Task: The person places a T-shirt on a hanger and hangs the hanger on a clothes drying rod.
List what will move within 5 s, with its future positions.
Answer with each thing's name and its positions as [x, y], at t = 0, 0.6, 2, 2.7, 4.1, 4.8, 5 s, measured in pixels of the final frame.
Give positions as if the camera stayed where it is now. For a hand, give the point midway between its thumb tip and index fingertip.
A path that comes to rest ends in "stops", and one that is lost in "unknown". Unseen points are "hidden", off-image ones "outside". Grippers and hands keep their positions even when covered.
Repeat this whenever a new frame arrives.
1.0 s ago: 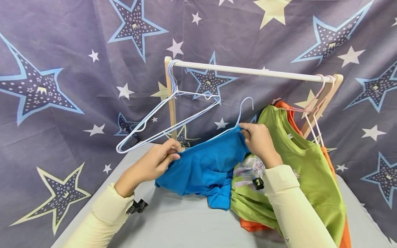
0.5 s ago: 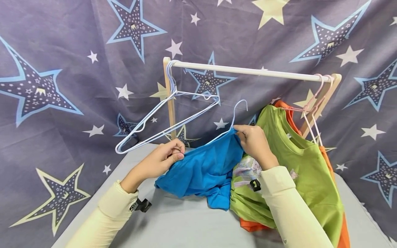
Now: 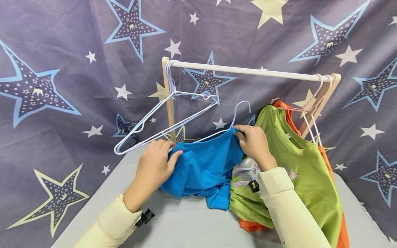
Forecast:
blue T-shirt: [204, 169] [204, 170] [199, 169] [196, 169] [201, 170] stops
light blue wire hanger: [230, 129] [230, 129] [210, 134] [195, 131] [207, 131] [212, 134] [215, 133]
left hand: [174, 148] [171, 149] [181, 137] [168, 138] [172, 143] stops
right hand: [230, 130] [228, 130] [214, 136] [227, 138] [229, 137] [213, 135] [217, 134]

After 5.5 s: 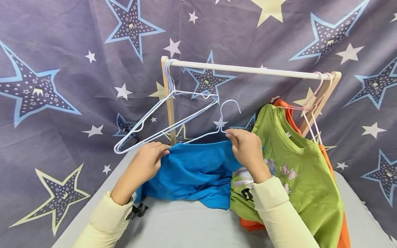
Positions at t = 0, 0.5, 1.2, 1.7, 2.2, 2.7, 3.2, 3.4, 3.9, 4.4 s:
left hand: [166, 150] [166, 145] [170, 152] [172, 150] [173, 150] [174, 151] [177, 154] [178, 158] [180, 161] [182, 163]
right hand: [221, 133] [221, 133] [221, 135] [219, 136] [217, 136] [204, 140] [205, 134] [206, 136] [208, 137] [215, 131]

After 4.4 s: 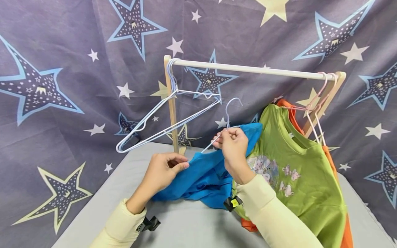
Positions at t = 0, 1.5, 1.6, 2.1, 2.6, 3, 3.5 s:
blue T-shirt: [205, 175] [245, 173] [252, 169] [284, 167] [288, 171] [283, 172] [277, 176]
light blue wire hanger: [227, 129] [274, 97] [284, 92] [314, 88] [318, 92] [313, 98] [304, 108]
left hand: [184, 162] [170, 138] stops
right hand: [217, 131] [265, 92] [272, 87] [300, 86] [308, 93] [301, 99] [296, 110]

